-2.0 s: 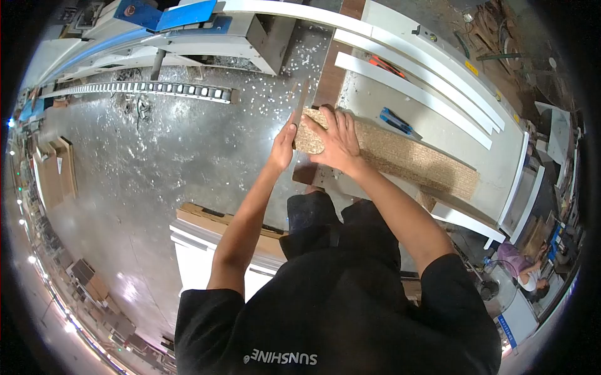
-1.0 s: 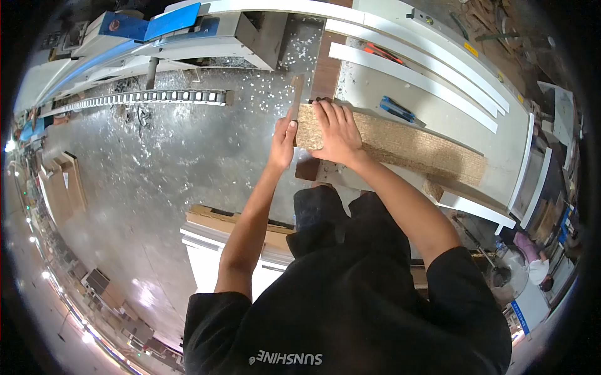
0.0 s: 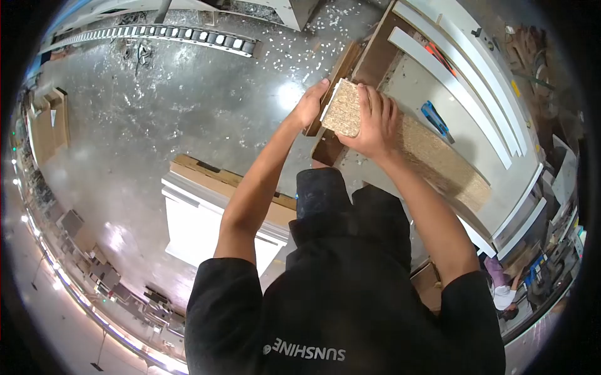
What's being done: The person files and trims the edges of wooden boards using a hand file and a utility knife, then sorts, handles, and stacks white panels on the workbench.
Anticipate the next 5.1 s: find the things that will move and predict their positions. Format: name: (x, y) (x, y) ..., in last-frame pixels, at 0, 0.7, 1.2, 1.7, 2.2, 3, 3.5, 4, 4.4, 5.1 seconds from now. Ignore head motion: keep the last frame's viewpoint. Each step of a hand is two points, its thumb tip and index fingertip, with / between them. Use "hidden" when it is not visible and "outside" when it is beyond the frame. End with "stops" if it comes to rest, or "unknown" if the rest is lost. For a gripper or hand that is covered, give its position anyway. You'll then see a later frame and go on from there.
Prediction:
flat brown hand file: (335, 81) (338, 79) (315, 91) (334, 91) (334, 88) (455, 95) (454, 118) (452, 112) stops
blue utility knife: (436, 119) (436, 119) (436, 119) (436, 119) (436, 119) (436, 119) (442, 130) (361, 67) (299, 132) (300, 129)
white-faced particleboard block: (413, 145) (421, 144) (426, 150) (429, 155) (433, 157) (436, 160) (430, 160) (440, 162) (409, 142) (392, 128)
left hand: (326, 79)/(339, 89) (333, 81)/(337, 73) (312, 87)/(318, 88) (331, 96)/(331, 83) (330, 96)/(335, 86) (442, 112)/(454, 93) (440, 131)/(452, 128) (379, 83)/(379, 83) (294, 136)/(299, 124) (295, 133)/(301, 124)
right hand: (343, 130)/(362, 84) (343, 132)/(364, 84) (345, 132)/(366, 85) (346, 135)/(368, 87) (346, 135)/(368, 88) (343, 134)/(361, 95) (347, 115)/(358, 87) (351, 135)/(363, 91) (335, 130)/(356, 82) (327, 126)/(346, 77)

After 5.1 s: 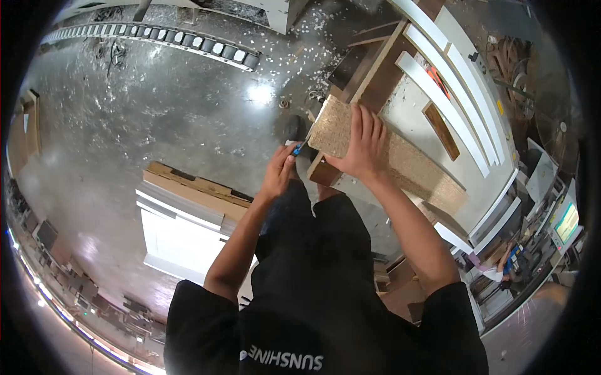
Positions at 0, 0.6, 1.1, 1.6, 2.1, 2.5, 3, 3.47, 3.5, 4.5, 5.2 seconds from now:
blue utility knife: (297, 150) (296, 149) (297, 148) (305, 134) (308, 130) (307, 132) (305, 134) (306, 132) (306, 131) (318, 113) (316, 119)
left hand: (294, 156)/(299, 144) (293, 154)/(299, 143) (293, 154)/(299, 145) (300, 141)/(303, 131) (302, 135)/(308, 125) (302, 137)/(307, 127) (301, 138)/(305, 128) (303, 136)/(306, 126) (303, 136)/(306, 125) (312, 119)/(316, 109) (311, 121)/(316, 110)

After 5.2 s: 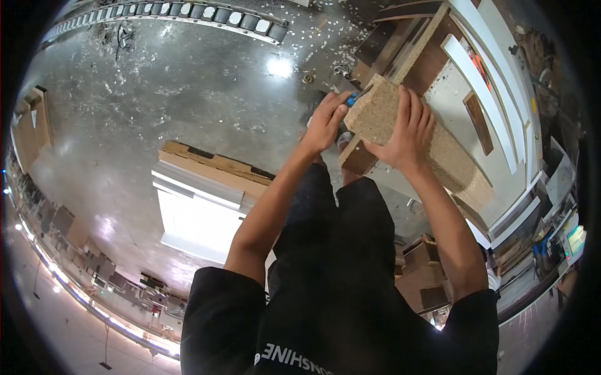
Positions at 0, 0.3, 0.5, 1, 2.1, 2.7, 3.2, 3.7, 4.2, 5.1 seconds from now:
blue utility knife: (351, 100) (347, 103) (355, 89) (338, 114) (447, 112) stops
white-faced particleboard block: (436, 142) (436, 142) (437, 141) (432, 138) (426, 132) (426, 132) (426, 132) (426, 132) (422, 134) (463, 142)
bunch of thin white panels: (488, 98) (488, 98) (488, 98) (488, 98) (488, 98) (481, 92) (483, 98) (478, 105) (494, 111) (494, 111)
left hand: (347, 103)/(352, 90) (343, 106)/(349, 93) (348, 95)/(353, 84) (335, 121)/(340, 109) (461, 134)/(471, 118) (516, 164)/(527, 157) (503, 140)/(515, 131) (485, 142)/(503, 128) (443, 187)/(482, 176) (487, 213)/(487, 191)
right hand: (370, 136)/(403, 86) (369, 135)/(403, 86) (369, 135)/(403, 87) (369, 136)/(404, 88) (431, 253)/(440, 242) (469, 262)/(472, 261) (474, 253)/(476, 251) (494, 245)/(498, 236) (449, 247)/(454, 235) (456, 257)/(450, 243)

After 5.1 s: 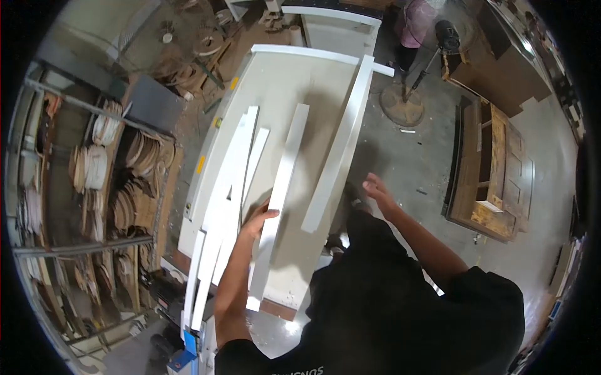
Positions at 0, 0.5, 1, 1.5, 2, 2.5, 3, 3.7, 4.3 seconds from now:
white-faced particleboard block: (279, 197) (307, 138) (329, 138) (335, 140) (338, 135) (338, 143) (336, 142) (343, 145) (335, 147)
white-faced particleboard block: (342, 142) (345, 134) (350, 125) (353, 127) (352, 124) (349, 126) (344, 127) (346, 139) (345, 146)
left hand: (279, 214)/(277, 197) (317, 131)/(313, 128) (335, 124)/(331, 123) (340, 125)/(329, 126) (329, 118)/(326, 127) (326, 124)/(326, 131) (313, 137)/(309, 141) (288, 237)/(299, 221) (285, 234)/(288, 233)
right hand: (365, 184)/(367, 176) (357, 107)/(360, 117) (356, 100)/(357, 113) (354, 104)/(357, 115) (353, 104)/(351, 112) (350, 100)/(343, 106) (362, 77)/(371, 76) (359, 61)/(350, 59) (354, 43)/(351, 55)

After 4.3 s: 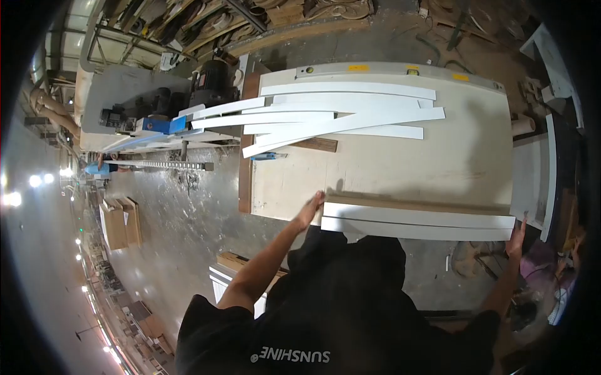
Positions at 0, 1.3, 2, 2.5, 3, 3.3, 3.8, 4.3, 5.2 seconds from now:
bunch of thin white panels: (338, 124) (318, 128) (328, 127) (324, 122) (333, 126) (330, 127) (300, 177) stops
left hand: (318, 192)/(321, 189) (279, 131)/(272, 113) (256, 108)/(256, 94) (304, 125)/(299, 113) (323, 138)/(321, 118) (319, 138)/(320, 119) (280, 182)/(282, 169) (230, 118)/(224, 101) (295, 117)/(292, 98)
right hand: (524, 219)/(513, 214) (352, 245)/(354, 243) (355, 248)/(362, 245) (364, 255)/(371, 255) (366, 260)/(373, 261) (360, 250)/(370, 249) (273, 191)/(277, 181) (298, 197)/(304, 188) (306, 219)/(312, 212)

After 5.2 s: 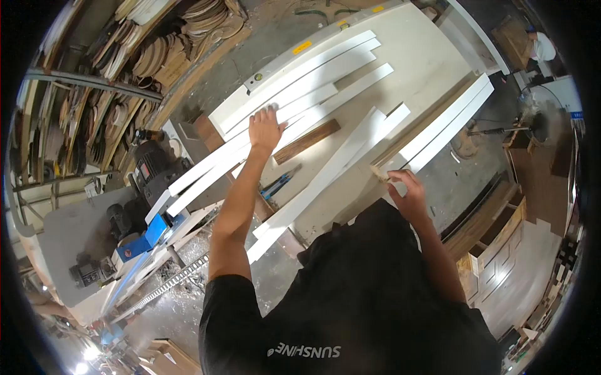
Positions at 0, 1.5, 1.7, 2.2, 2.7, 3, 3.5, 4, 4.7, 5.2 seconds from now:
bunch of thin white panels: (324, 178) (324, 178) (324, 178) (324, 178) (325, 181) (326, 176) (337, 143) (208, 169) (304, 198) (306, 196)
left hand: (284, 123)/(268, 108) (272, 151)/(263, 137) (289, 146)/(280, 131) (291, 168)/(279, 152) (302, 220)/(288, 206) (306, 207)/(293, 191) (315, 210)/(305, 179) (220, 217)/(224, 170) (245, 243)/(256, 225) (294, 223)/(260, 208)
right hand: (391, 186)/(392, 175) (409, 195)/(411, 185) (402, 197)/(403, 187) (347, 198)/(341, 188) (316, 182)/(312, 183) (316, 182)/(311, 181) (318, 185)/(311, 173) (224, 201)/(205, 134) (302, 205)/(282, 193) (314, 196)/(293, 185)

